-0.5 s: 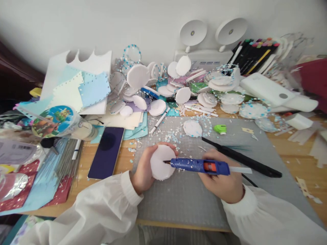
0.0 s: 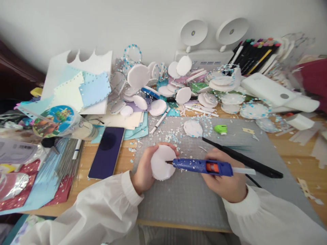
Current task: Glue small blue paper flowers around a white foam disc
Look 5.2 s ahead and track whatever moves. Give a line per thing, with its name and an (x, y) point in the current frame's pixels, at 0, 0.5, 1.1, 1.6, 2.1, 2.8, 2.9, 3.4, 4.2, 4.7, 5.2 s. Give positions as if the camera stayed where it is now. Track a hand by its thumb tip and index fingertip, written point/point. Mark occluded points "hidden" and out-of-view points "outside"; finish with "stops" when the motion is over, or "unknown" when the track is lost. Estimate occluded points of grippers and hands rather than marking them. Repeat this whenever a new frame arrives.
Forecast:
blue hot glue gun: (205, 167) (204, 170) (206, 170) (207, 169) (204, 171) (216, 169) (207, 170) (209, 167) (267, 165) (303, 163) (303, 163)
left hand: (161, 144)/(175, 149) (160, 144)/(175, 149) (162, 146)/(177, 150) (160, 144)/(176, 148) (160, 145)/(176, 149) (162, 146)/(178, 151) (161, 146)/(177, 150) (156, 144)/(176, 149) stops

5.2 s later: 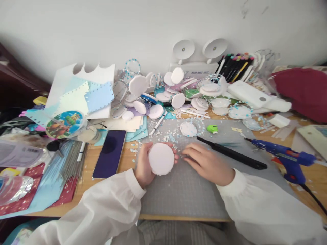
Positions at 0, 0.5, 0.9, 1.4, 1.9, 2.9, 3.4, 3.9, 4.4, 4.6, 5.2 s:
large white foam disc: (161, 159) (167, 160) (170, 161) (175, 163) (169, 158) (173, 158) (169, 156) (172, 159) (163, 155) (161, 156) (156, 164)
tiny white foam spacer: (183, 157) (173, 158) (175, 159) (181, 158) (174, 152) (178, 159) (173, 152) (176, 156) (164, 151) (160, 153) (154, 158)
small white disc with blue flower ring: (189, 129) (189, 129) (189, 129) (189, 129) (189, 129) (189, 129) (189, 129) (189, 129) (188, 128) (189, 127) (178, 143)
left hand: (155, 142)/(172, 146) (163, 148)/(172, 146) (167, 151)/(176, 146) (171, 157)/(180, 147) (160, 144)/(173, 142) (177, 171)/(181, 144) (159, 144)/(172, 139) (163, 148)/(175, 141) (154, 135)/(173, 140) (154, 137)/(174, 138) (151, 140)/(175, 147)
right hand: (184, 156)/(180, 157) (177, 162)/(176, 160) (178, 163)/(177, 161) (186, 160)/(188, 166) (196, 156)/(186, 153) (180, 165)/(180, 166) (193, 159)/(185, 170) (188, 161)/(186, 173) (193, 138)/(195, 132) (204, 131)/(203, 133) (199, 138)/(196, 144)

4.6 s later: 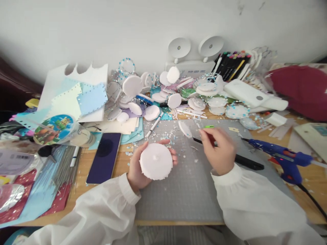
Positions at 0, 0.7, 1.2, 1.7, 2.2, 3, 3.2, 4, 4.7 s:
large white foam disc: (156, 161) (150, 170) (154, 169) (161, 164) (162, 161) stops
blue hot glue gun: (283, 157) (283, 157) (283, 157) (277, 154) (266, 149) (217, 158) (218, 159) stops
tiny white foam spacer: (155, 158) (149, 164) (153, 165) (163, 165) (164, 160) stops
small white disc with blue flower ring: (185, 129) (173, 146) (167, 147) (164, 143) (165, 140) stops
left hand: (149, 141)/(170, 142) (145, 145)/(170, 152) (148, 146)/(173, 151) (153, 153)/(168, 142) (150, 149)/(167, 140) stops
right hand: (201, 133)/(199, 135) (195, 142)/(192, 147) unknown

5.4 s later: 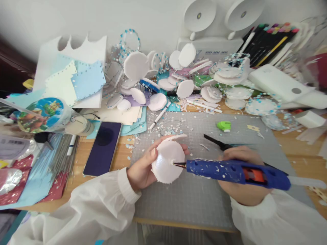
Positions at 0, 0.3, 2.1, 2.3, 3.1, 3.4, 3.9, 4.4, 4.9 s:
large white foam disc: (168, 162) (168, 162) (165, 160) (164, 159) (164, 159) (165, 167) (167, 165) (168, 164) (167, 152)
blue hot glue gun: (240, 174) (248, 171) hidden hidden outside stops
tiny white foam spacer: (172, 163) (171, 162) (168, 159) (166, 156) (167, 158) (167, 167) hidden hidden hidden
small white disc with blue flower ring: (175, 137) (175, 138) (174, 137) (173, 135) (174, 136) (175, 141) (178, 155) (173, 156) (170, 152)
left hand: (155, 149)/(176, 137) (155, 149)/(176, 137) (151, 142)/(175, 139) (150, 140)/(174, 138) (149, 141)/(176, 138) (150, 150)/(178, 141) (157, 137)/(180, 142) (159, 138)/(179, 141) (156, 134)/(172, 129)

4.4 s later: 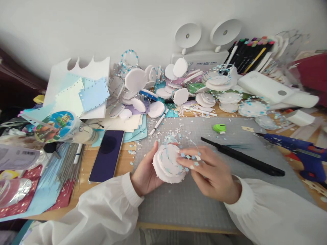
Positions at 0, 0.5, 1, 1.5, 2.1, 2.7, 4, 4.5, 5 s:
large white foam disc: (169, 166) (168, 155) (177, 146) (178, 158) (179, 158) (178, 155) (177, 172) stops
small white disc with blue flower ring: (173, 159) (170, 155) (176, 156) (178, 167) (178, 167) (182, 154) (179, 174) stops
left hand: (159, 142)/(178, 144) (156, 139)/(171, 133) (169, 163)/(171, 140) (170, 171)/(177, 153) (170, 169)/(178, 154) (174, 186)/(174, 137) (185, 207)/(188, 160) (183, 208)/(185, 162) (182, 208)/(185, 163)
right hand: (192, 164)/(179, 164) (184, 156)/(186, 146) (184, 157)/(186, 150) (186, 167)/(184, 155) (186, 164)/(184, 156) (184, 150)/(184, 142) (185, 165)/(186, 168) (189, 164)/(186, 168) (188, 162)/(187, 168)

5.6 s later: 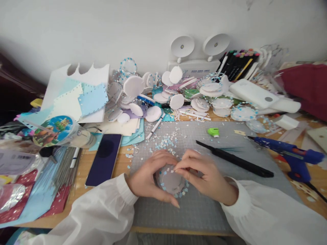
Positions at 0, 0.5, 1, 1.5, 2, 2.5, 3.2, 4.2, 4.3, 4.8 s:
large white foam disc: (170, 177) (168, 179) (169, 178) (168, 177) (170, 178) (168, 179) (168, 182) (172, 169) stops
small white disc with blue flower ring: (172, 180) (170, 182) (171, 181) (170, 177) (171, 180) (170, 183) (170, 184) (173, 168) stops
left hand: (180, 215)/(182, 170) (180, 216)/(180, 173) (178, 215)/(181, 168) (174, 215)/(175, 163) (175, 221)/(180, 166) (174, 229)/(184, 162) (175, 224)/(181, 174) (180, 199)/(175, 150) (180, 196)/(177, 150) (180, 192)/(178, 149)
right hand: (178, 170)/(175, 173) (179, 178)/(169, 181) (178, 179)/(168, 180) (185, 168)/(180, 166) (188, 170)/(176, 174) (181, 180)/(168, 182) (193, 155)/(190, 157) (188, 159)/(187, 161) stops

